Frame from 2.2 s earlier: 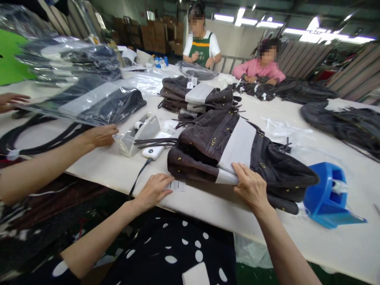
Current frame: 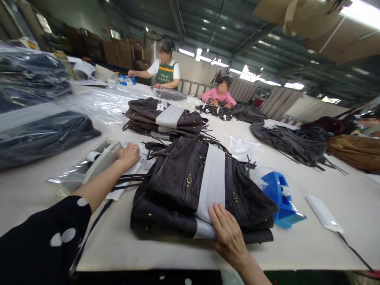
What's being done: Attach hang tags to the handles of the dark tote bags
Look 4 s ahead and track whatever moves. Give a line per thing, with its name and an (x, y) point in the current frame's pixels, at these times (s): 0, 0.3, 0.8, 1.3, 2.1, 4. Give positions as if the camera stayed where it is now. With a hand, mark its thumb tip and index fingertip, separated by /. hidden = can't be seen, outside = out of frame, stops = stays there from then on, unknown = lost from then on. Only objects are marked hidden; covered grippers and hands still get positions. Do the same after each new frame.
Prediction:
dark tote bag with grey paper band: (209, 180) (211, 180) (214, 182) (222, 174) (248, 149) (214, 204)
left hand: (144, 149)/(142, 148) (175, 183)/(177, 168) (176, 188)/(194, 192) (186, 192)/(202, 176) (203, 129)/(207, 121) (141, 227)/(156, 223)
right hand: (224, 233)/(210, 209) (220, 236)/(213, 209) (238, 221)/(230, 206) (252, 197)/(248, 185) (291, 181)/(292, 165) (286, 234)/(272, 224)

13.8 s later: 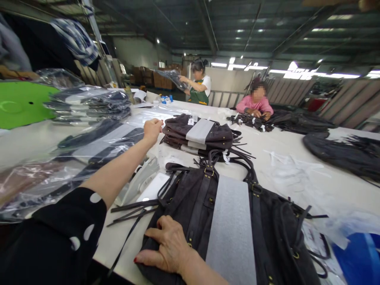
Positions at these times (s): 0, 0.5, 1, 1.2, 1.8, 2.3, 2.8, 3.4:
dark tote bag with grey paper band: (229, 230) (230, 238) (233, 239) (231, 239) (221, 262) (228, 249) (226, 245) (228, 254)
grey hang tag with string: hidden hidden hidden hidden (199, 204) (219, 224) (213, 222) (208, 193)
right hand: (135, 269)/(144, 237) (138, 260)/(144, 229) (146, 241)/(147, 231) (150, 235)/(147, 232) (214, 173)/(212, 170) (222, 190)/(221, 194) (210, 178)/(210, 180) (208, 186)/(213, 179)

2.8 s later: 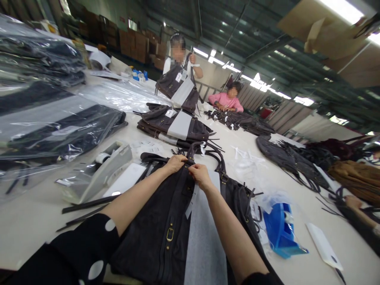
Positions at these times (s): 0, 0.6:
grey hang tag with string: (190, 208) (187, 184)
left hand: (183, 163)/(189, 162) (181, 161)/(181, 163)
right hand: (190, 169)/(189, 171) (189, 178)/(193, 171)

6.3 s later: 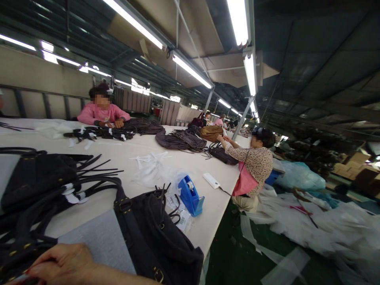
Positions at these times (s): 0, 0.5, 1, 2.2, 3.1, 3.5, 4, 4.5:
small clear plastic sleeve: hidden hidden hidden hidden (186, 218) (180, 207) (91, 253) outside

